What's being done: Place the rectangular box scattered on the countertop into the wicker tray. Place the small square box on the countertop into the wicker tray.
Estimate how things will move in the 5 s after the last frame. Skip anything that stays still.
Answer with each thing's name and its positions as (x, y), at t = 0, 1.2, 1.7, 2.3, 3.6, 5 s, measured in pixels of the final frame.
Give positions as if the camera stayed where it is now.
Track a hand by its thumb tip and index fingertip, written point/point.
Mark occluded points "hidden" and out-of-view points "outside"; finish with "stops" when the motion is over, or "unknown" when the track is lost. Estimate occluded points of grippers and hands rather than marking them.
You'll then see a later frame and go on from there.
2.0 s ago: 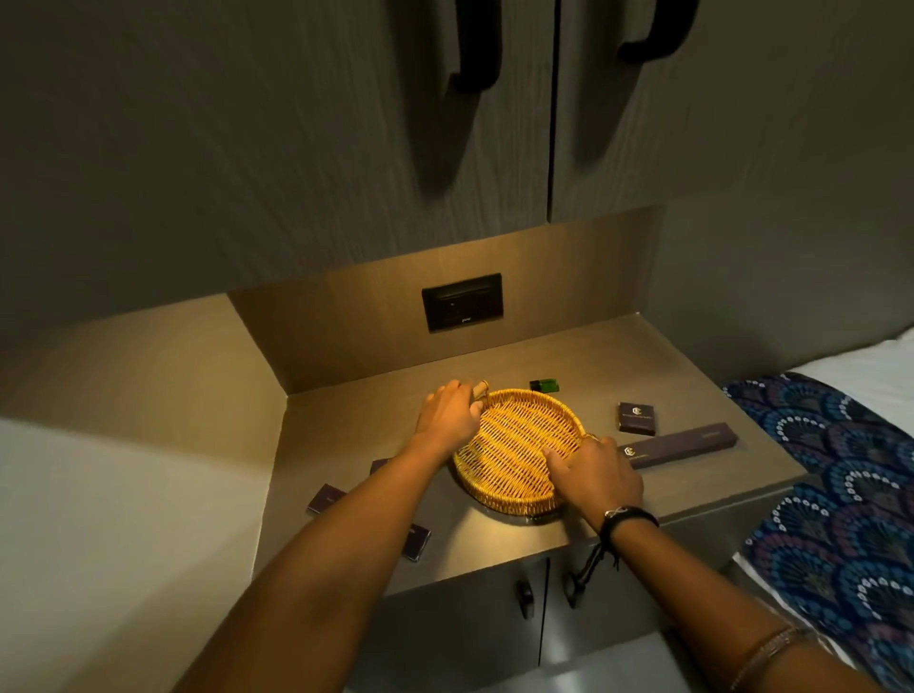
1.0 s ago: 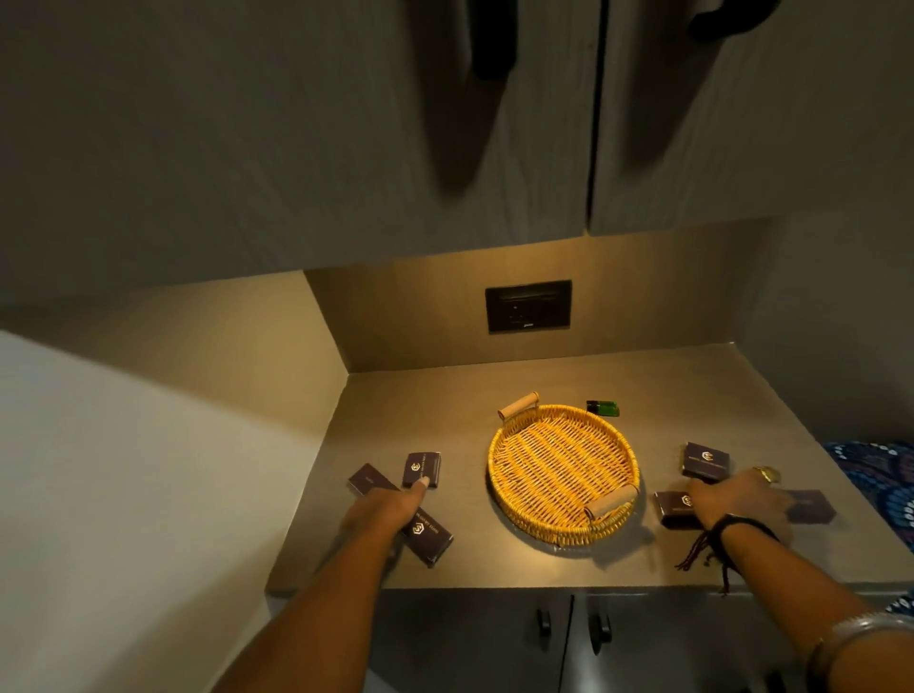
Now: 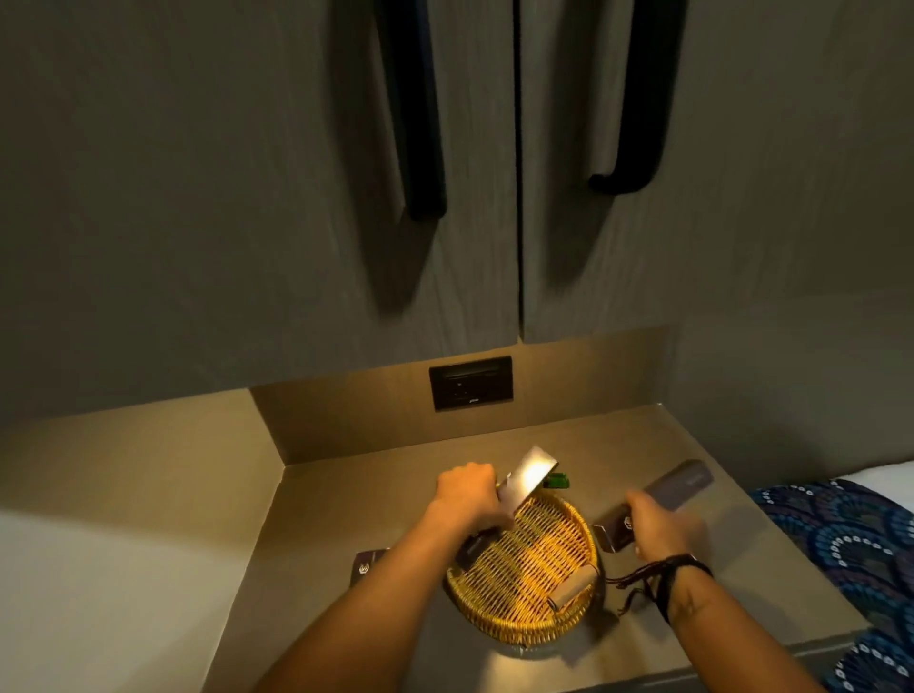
long brown rectangular box: (507, 500) (552, 474) (513, 493) (508, 504) (497, 512) (497, 512)
long brown rectangular box: (653, 504) hidden (545, 536) (549, 563) stops
small square brown box: (367, 567) (367, 567) (367, 567) (367, 567) (374, 567) (392, 577)
small square brown box: (654, 527) (654, 527) (654, 527) (650, 520) (644, 546) (538, 516)
left hand: (515, 524)/(491, 499) (569, 498)/(532, 480) (564, 549)/(532, 525) (582, 560)/(545, 567) (385, 554)/(368, 573) (413, 600)/(383, 554)
right hand: (624, 491)/(634, 518) (530, 490)/(544, 488) (569, 541)/(590, 556) (638, 543)/(639, 563) (640, 541)/(649, 532) (530, 492)/(540, 498)

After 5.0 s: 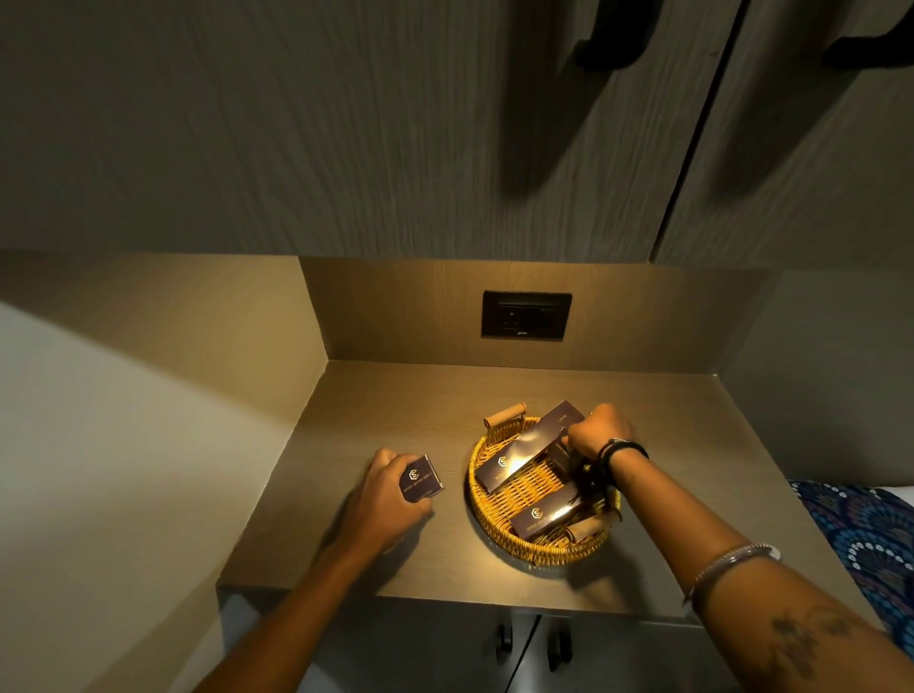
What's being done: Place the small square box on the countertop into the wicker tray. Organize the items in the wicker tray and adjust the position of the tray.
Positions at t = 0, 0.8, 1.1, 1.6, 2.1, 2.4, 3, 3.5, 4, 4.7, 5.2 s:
small square brown box: (418, 479) (509, 467) (537, 462) (538, 476) (538, 477) (535, 484) stops
small green bottle: (593, 427) (593, 427) (593, 427) (593, 427) (593, 427) (593, 427) (591, 426) (552, 454) (499, 493) (509, 503) (509, 503)
left hand: (435, 503)/(413, 457) (507, 490)/(515, 406) (508, 476)/(510, 391) (457, 473)/(452, 418) (452, 474)/(446, 421) (448, 476)/(440, 424) (414, 488)/(415, 455) (436, 478)/(440, 449) (466, 451)/(468, 428) (502, 413)/(495, 398) (487, 428)/(466, 458)
right hand: (565, 432)/(574, 440) (517, 456)/(520, 456) (544, 450)/(554, 457) (561, 458)/(563, 469) (556, 458)/(556, 461) (551, 464)/(554, 470) (586, 425)/(584, 402) (595, 402)/(607, 403) (496, 493)/(509, 486) (575, 479)/(596, 490) (594, 491)/(599, 499)

